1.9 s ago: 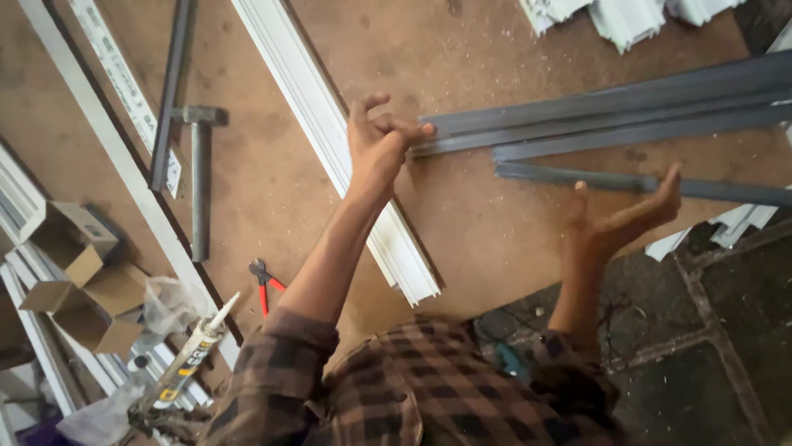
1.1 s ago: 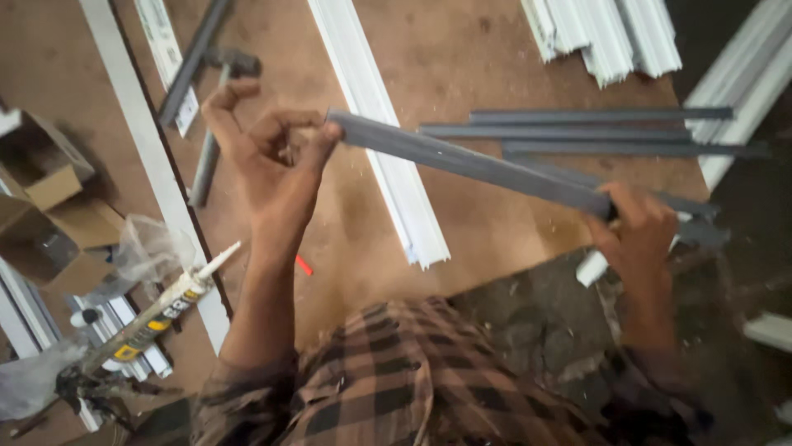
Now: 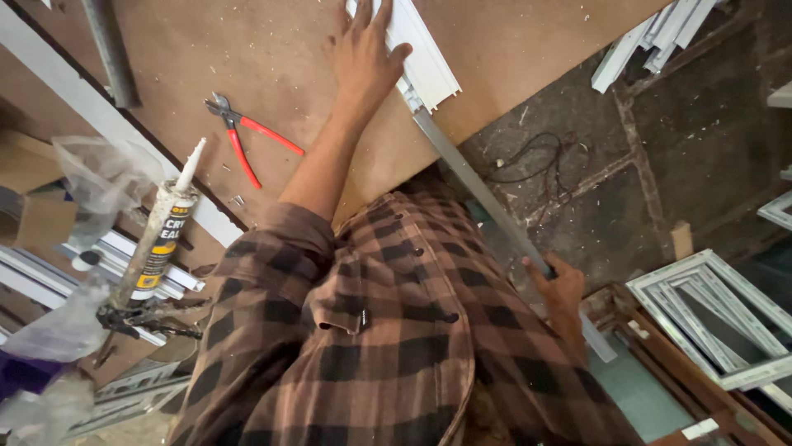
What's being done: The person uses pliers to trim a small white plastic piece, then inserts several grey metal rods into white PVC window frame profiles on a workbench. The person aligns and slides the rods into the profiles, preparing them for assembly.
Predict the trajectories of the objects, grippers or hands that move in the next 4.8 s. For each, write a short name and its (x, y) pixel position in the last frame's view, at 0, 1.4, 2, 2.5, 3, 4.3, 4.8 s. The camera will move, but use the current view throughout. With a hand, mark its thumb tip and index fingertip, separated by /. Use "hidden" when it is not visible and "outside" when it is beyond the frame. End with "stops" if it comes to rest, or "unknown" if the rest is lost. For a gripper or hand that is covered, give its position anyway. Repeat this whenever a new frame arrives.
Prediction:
grey metal rod: (520, 238) (527, 230) (515, 221) (499, 195) (490, 195) (501, 214) (492, 211)
white PVC frame profile: (402, 25) (392, 14) outside outside outside hidden hidden
right hand: (523, 256)/(537, 260) (524, 238)/(547, 249) (511, 229)/(523, 232) (497, 211)/(505, 212) (482, 219)/(495, 212) (507, 228)/(524, 229) (496, 221)/(509, 226)

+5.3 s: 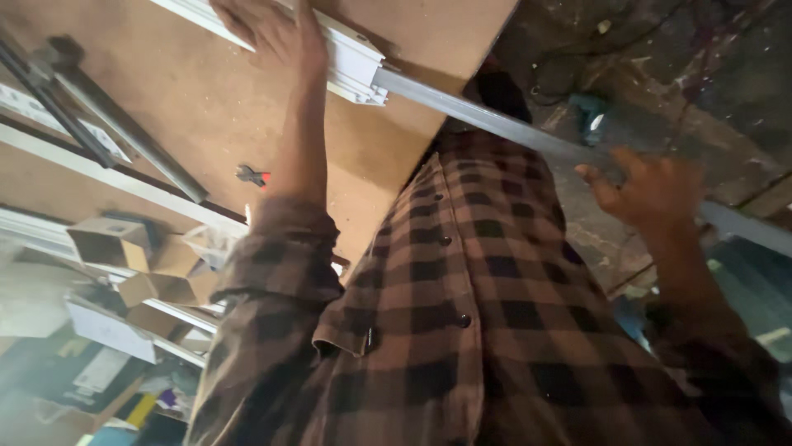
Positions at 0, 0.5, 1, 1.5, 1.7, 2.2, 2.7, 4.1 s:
grey metal rod: (582, 159) (594, 109) (550, 117) (501, 72) (518, 81) outside (551, 100) (590, 125)
white PVC frame profile: (254, 19) outside outside outside (54, 1) outside outside outside
left hand: outside outside outside (7, 13)/outside (2, 27)/outside outside outside outside
right hand: (577, 171)/(615, 162) (627, 146)/(692, 162) (579, 143)/(633, 140) (570, 127)/(598, 101) (569, 155)/(589, 95) (612, 166)/(625, 126) (622, 152)/(622, 161) (644, 154)/(659, 182)

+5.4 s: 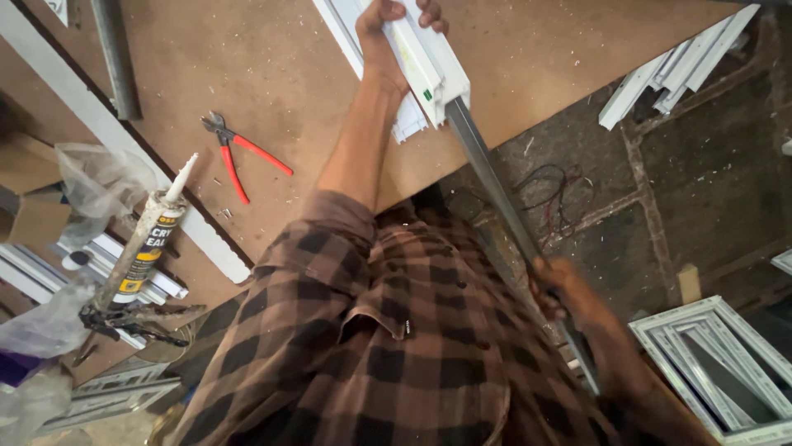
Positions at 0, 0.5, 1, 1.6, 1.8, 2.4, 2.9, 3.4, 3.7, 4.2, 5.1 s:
grey metal rod: (520, 242) (498, 211) (510, 213) (466, 161) (465, 153) (463, 142) (458, 140) (464, 135) (455, 156) (442, 145) (433, 168)
white PVC frame profile: (408, 31) (400, 36) (399, 3) (381, 12) (380, 6) outside outside outside outside outside (376, 56)
left hand: (400, 19)/(411, 8) (403, 54)/(423, 24) (396, 31)/outside (390, 49)/(415, 22) (394, 46)/(419, 21) (401, 50)/(424, 24) (396, 54)/(419, 32) (398, 49)/(422, 34) (384, 61)/(416, 47) (378, 59)/(410, 26) (387, 80)/(404, 60)
right hand: (536, 255)/(545, 293) (480, 188)/(477, 204) (544, 278)/(543, 306) (464, 169)/(461, 189) (494, 208)/(488, 221) (482, 180)/(479, 201) (471, 163)/(468, 185) (473, 160)/(470, 165) (469, 190)/(475, 172) (445, 152)/(461, 155) (429, 169)/(429, 137)

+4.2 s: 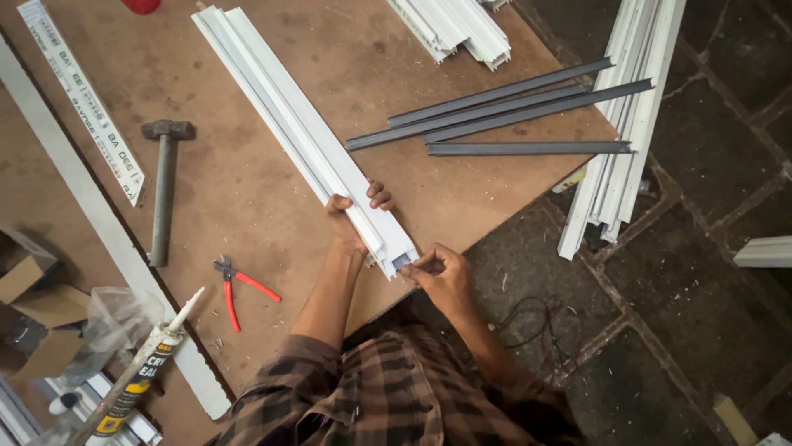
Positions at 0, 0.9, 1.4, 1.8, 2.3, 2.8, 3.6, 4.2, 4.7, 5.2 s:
grey metal rod: (401, 261) (400, 285) hidden hidden hidden hidden hidden hidden hidden hidden
white PVC frame profile: (316, 136) (347, 206) (338, 195) (329, 174) (326, 152) (326, 146) (344, 146) (346, 159) (346, 151) (343, 151)
white PVC frame profile: (266, 111) (266, 111) (266, 111) (266, 111) (266, 111) (266, 111) (266, 111) (305, 152) (300, 154) (294, 152)
left hand: (346, 205)/(367, 184) (355, 220)/(368, 208) (363, 215)/(366, 211) (367, 210)/(370, 212) (375, 199)/(376, 201) (374, 195)/(375, 198) (376, 177)/(364, 197) (346, 210)/(320, 199) (344, 219)/(328, 213) (345, 224)/(332, 217)
right hand: (405, 266)/(418, 268) (397, 286)/(395, 261) (395, 284)/(389, 275) (395, 278)/(391, 273) (392, 261)/(388, 256) (390, 258)/(379, 258) (389, 251)/(412, 208) (390, 258)/(407, 216) (387, 243)/(410, 220) (401, 252)/(409, 227)

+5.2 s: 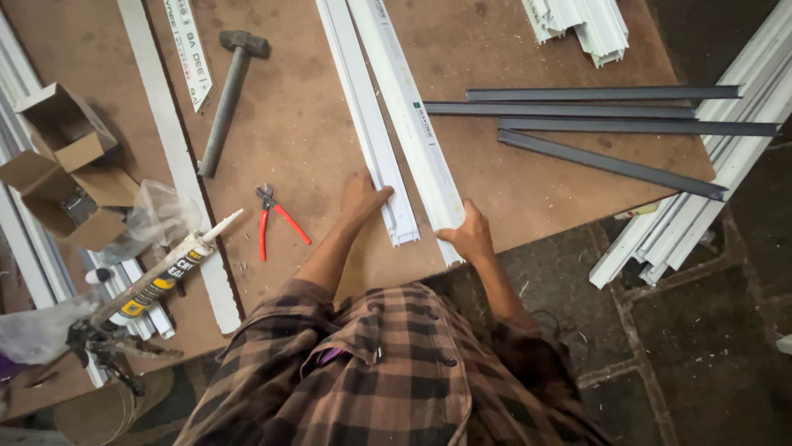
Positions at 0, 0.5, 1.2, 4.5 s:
white PVC frame profile: (411, 111) (389, 101) (371, 111) (338, 137)
white PVC frame profile: (361, 99) (359, 103) (353, 113) (310, 129)
grey metal rod: (557, 110) (557, 110) (557, 110) (418, 94)
left hand: (390, 187)/(379, 176) (366, 169)/(368, 164) (386, 164)/(347, 143) (387, 71)/(399, 98)
right hand: (437, 231)/(453, 208) (424, 227)/(427, 199) (410, 225)/(412, 222) unknown

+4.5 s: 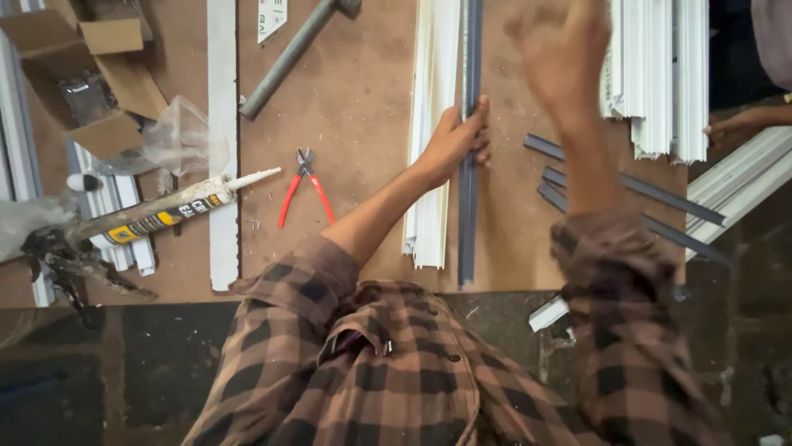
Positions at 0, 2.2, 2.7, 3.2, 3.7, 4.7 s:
grey metal rod: (470, 111) (420, 201) (426, 202) (429, 151) (430, 131) (423, 125)

